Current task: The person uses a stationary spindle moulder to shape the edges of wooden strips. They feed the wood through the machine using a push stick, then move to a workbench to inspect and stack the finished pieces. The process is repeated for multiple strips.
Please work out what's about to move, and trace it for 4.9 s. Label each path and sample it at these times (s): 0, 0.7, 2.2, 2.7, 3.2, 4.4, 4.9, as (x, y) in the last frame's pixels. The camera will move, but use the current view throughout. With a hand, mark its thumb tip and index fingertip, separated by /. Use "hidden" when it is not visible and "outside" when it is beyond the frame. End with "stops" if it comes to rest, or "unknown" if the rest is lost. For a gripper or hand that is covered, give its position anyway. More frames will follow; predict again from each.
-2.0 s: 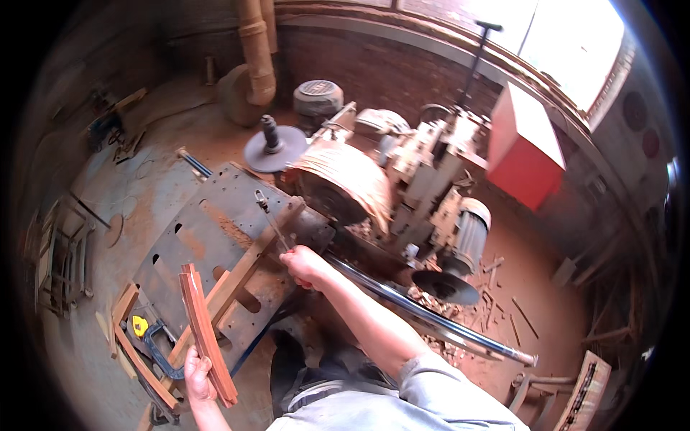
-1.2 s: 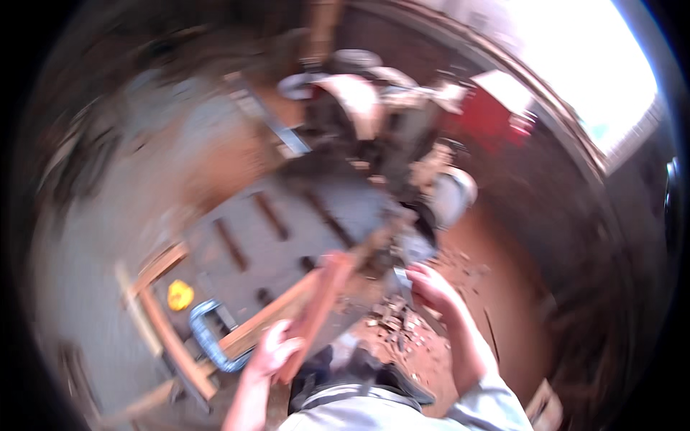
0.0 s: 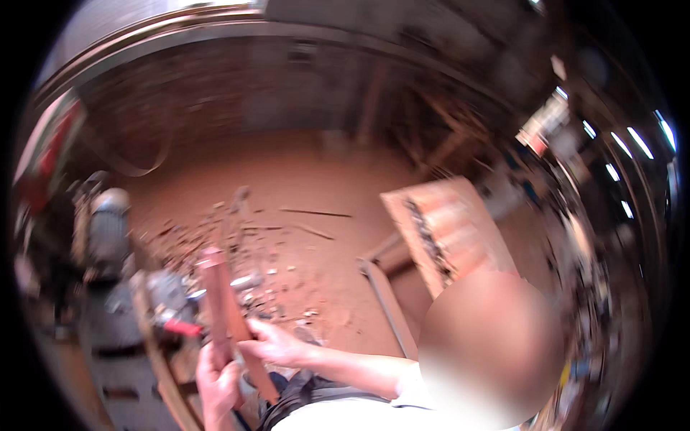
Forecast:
red-handled toggle clamp: (164, 318) (164, 318) (164, 318) (153, 298) (163, 291) (163, 283) (160, 289)
reddish-brown wooden strip: (244, 343) (457, 255) hidden hidden hidden hidden hidden
purplish wooden strip: (219, 318) (250, 231) (144, 385) (144, 312) (154, 299) stops
orange-tan wooden strip: outside outside outside outside outside outside (143, 427)
left hand: (238, 365)/(222, 339) (253, 292)/(240, 280) (172, 408)/(167, 410) (148, 322)/(154, 324) (165, 323)/(165, 316) outside (180, 428)/(182, 421)
right hand: (236, 344)/(226, 331) (456, 250)/(457, 256) (171, 313)/(153, 275) (196, 311)/(188, 298) (200, 303)/(191, 288) (199, 289)/(194, 281) (198, 305)/(194, 291)

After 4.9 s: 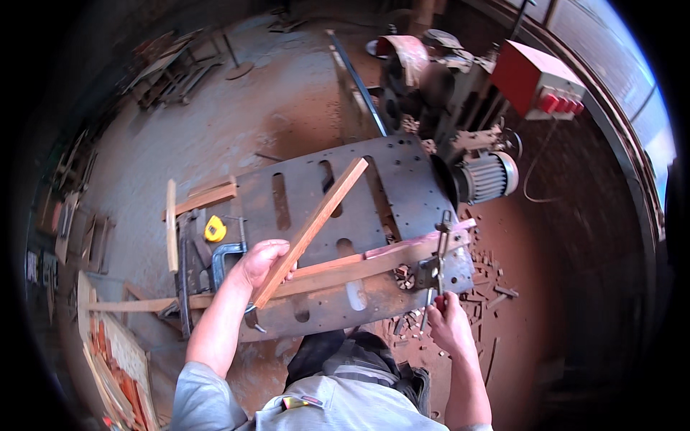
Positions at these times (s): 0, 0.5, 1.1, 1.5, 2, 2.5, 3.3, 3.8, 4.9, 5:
slotted metal sliding table: (329, 232) (329, 232) (329, 232) (329, 232) (329, 232) (329, 232) (337, 235) (331, 230) (316, 203) (316, 198)
red-handled toggle clamp: (442, 261) (436, 262) (436, 264) (439, 268) (434, 267) (438, 270) (431, 273) (421, 264) (425, 225) (425, 221)
purplish wooden strip: (420, 240) (420, 240) (420, 240) (420, 240) (427, 244) (428, 247) (429, 247) (427, 238) (417, 209) (417, 207)
orange-tan wooden strip: (310, 231) (392, 227) (429, 233) (423, 233) (437, 230) (434, 229) (441, 230) (445, 230) (428, 227) (427, 227)
left hand: (288, 248)/(296, 253) (349, 242)/(349, 234) (395, 245)/(396, 239) (396, 243)/(395, 241) (407, 267)/(403, 239) (406, 277)/(406, 243) (403, 279)/(406, 250) (398, 271)/(400, 245) (395, 240)/(393, 223) (396, 237)/(395, 216)
right hand: (432, 307)/(440, 299) (427, 310)/(439, 300) (427, 314)/(438, 303) (429, 317)/(439, 310) (422, 312)/(437, 299) (475, 242)/(482, 235) (420, 310)/(419, 311) (414, 302)/(416, 302) (418, 270)/(418, 273) (417, 267)/(417, 271)

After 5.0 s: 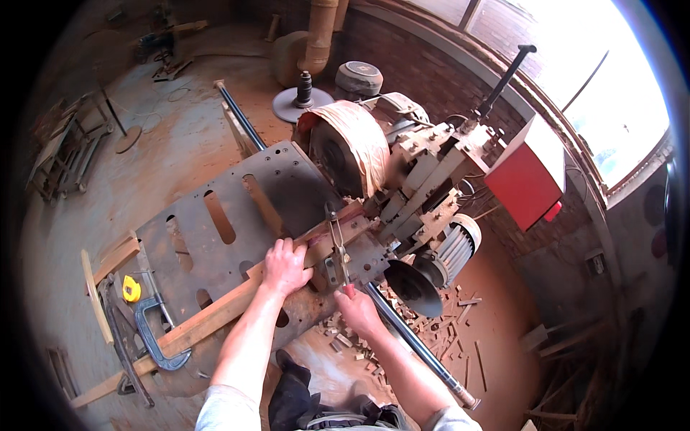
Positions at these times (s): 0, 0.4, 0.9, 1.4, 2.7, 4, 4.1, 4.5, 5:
slotted metal sliding table: (237, 256) (225, 252) (206, 235) (193, 220) (174, 214) hidden hidden hidden (209, 238)
red-handled toggle clamp: (340, 251) (330, 238) (299, 216) (261, 190) (239, 140) hidden hidden hidden hidden
purplish wooden strip: (325, 235) (304, 228) (278, 206) (250, 178) (223, 146) hidden hidden hidden hidden
orange-tan wooden strip: (319, 230) (292, 218) (268, 194) (240, 164) (203, 137) hidden hidden hidden hidden
thin dusty brown wooden strip: (201, 194) (201, 194) (201, 194) (201, 194) (201, 194) (201, 194) (201, 194) (218, 326) (211, 368)
left hand: (308, 269)/(303, 247) (294, 258)/(288, 234) (269, 235)/(264, 213) (238, 206)/(233, 187) (215, 167)/(210, 158) outside/(241, 430) outside/(230, 427) (230, 423)/(222, 418) (239, 421)/(221, 416)
right hand: (336, 294)/(341, 302) (327, 279)/(336, 294) (296, 254)/(307, 269) (255, 220)/(262, 227) (237, 170)/(238, 177) (247, 330)/(244, 323) (246, 326)/(245, 320) (247, 329)/(245, 323) (242, 367)/(245, 363)

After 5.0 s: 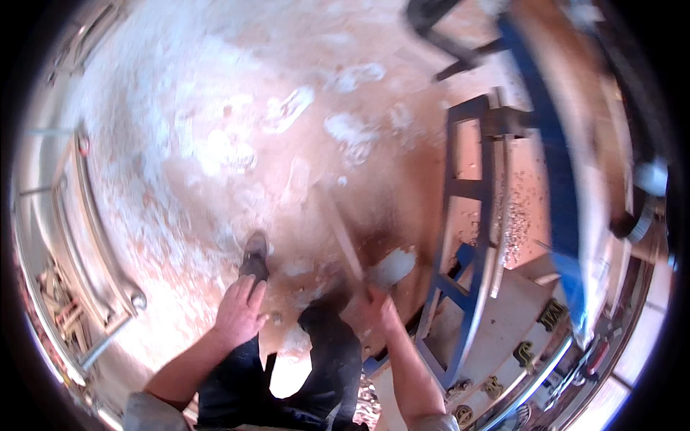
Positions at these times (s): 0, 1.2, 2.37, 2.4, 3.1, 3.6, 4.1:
slotted metal sliding table: (571, 151) (571, 151) (571, 151) (571, 151) (576, 220) (584, 227) (611, 246)
purplish wooden strip: hidden (616, 299) (616, 299) (616, 299) (607, 308) (603, 300) (602, 299)
pale yellow wooden strip: outside outside (599, 173) (599, 174) (621, 180) stops
thin dusty brown wooden strip: (342, 239) outside (615, 175) (615, 176) (629, 180) stops
left hand: (267, 315)/(262, 284) (530, 4)/outside (598, 154)/(602, 143) (598, 153)/(601, 141) (590, 297)/(598, 270) (596, 282)/(593, 271) (592, 295)/(589, 279)
right hand: (358, 297)/(363, 293) (516, 413)/(517, 400) (545, 413)/(542, 407) (547, 413)/(544, 407) (583, 344)/(576, 344) (601, 352)/(588, 357) (596, 352)/(592, 357)

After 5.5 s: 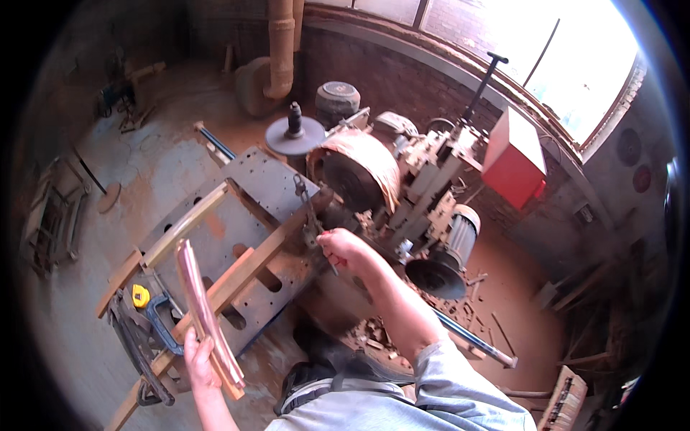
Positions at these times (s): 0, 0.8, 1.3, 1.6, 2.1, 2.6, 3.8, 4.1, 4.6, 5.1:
slotted metal sliding table: (226, 248) (326, 331) (351, 351) stops
red-handled toggle clamp: (313, 213) (431, 308) (468, 327) (469, 341) (469, 341) (469, 341) (469, 341) (469, 341) (456, 332) (457, 333)
purplish wooden strip: (210, 318) outside outside (421, 409) (535, 390) outside hidden hidden hidden hidden
orange-tan wooden strip: (201, 321) outside outside (422, 418) (526, 363) hidden (510, 401) (484, 410) (435, 330) (438, 326)
left hand: (210, 338)/(203, 323) outside outside outside/(391, 418) (489, 392)/(491, 375) (532, 373)/(529, 361) (500, 410)/(480, 397) (402, 427)/(402, 420) (410, 337)/(401, 340) (409, 338)/(411, 329)
right hand: (316, 240)/(324, 243) (440, 328)/(436, 327) (477, 354)/(481, 357) (473, 379)/(474, 366) (525, 392)/(521, 388) outside (505, 413)/(506, 405) (492, 396)/(498, 376) (468, 366)/(464, 360) (466, 369)/(466, 359)

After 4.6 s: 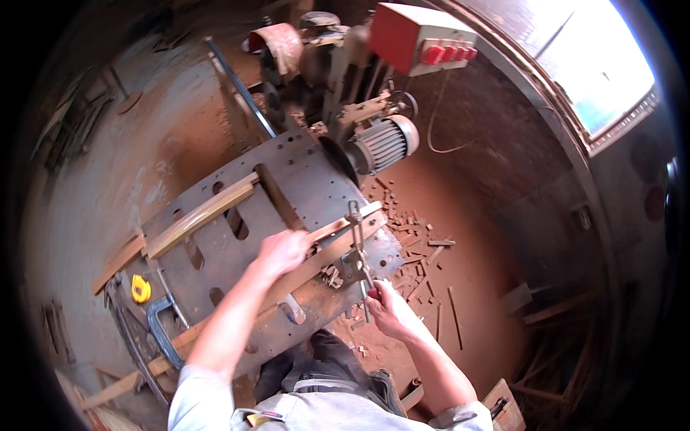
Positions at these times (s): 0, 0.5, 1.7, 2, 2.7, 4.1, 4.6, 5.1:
slotted metal sliding table: (259, 248) (259, 248) (259, 248) (259, 248) (259, 248) (259, 248) (259, 248) (244, 237)
red-handled toggle clamp: (359, 248) (362, 251) (359, 250) (356, 247) (357, 247) (356, 244) (359, 244) (336, 232)
orange-tan wooden strip: (326, 231) (338, 233) (333, 229) (333, 229) (333, 229) (326, 222) (321, 220) (328, 207)
pale yellow wooden strip: (201, 219) (201, 219) (246, 213) (311, 226) (330, 224) (328, 219) (325, 220) (318, 206)
left hand: (308, 241)/(303, 244) (314, 247)/(322, 240) (224, 241)/(223, 236) (291, 242)/(289, 241) (308, 236)/(318, 229) (327, 259)/(317, 233) (318, 254)/(314, 241) (313, 249)/(304, 221)
right hand: (367, 300)/(368, 292) (365, 302)/(373, 293) (364, 300)/(370, 293) (360, 299)/(366, 288) (360, 297)/(367, 289) (361, 298)/(363, 286) (353, 290)/(357, 295) (336, 279)/(340, 277)

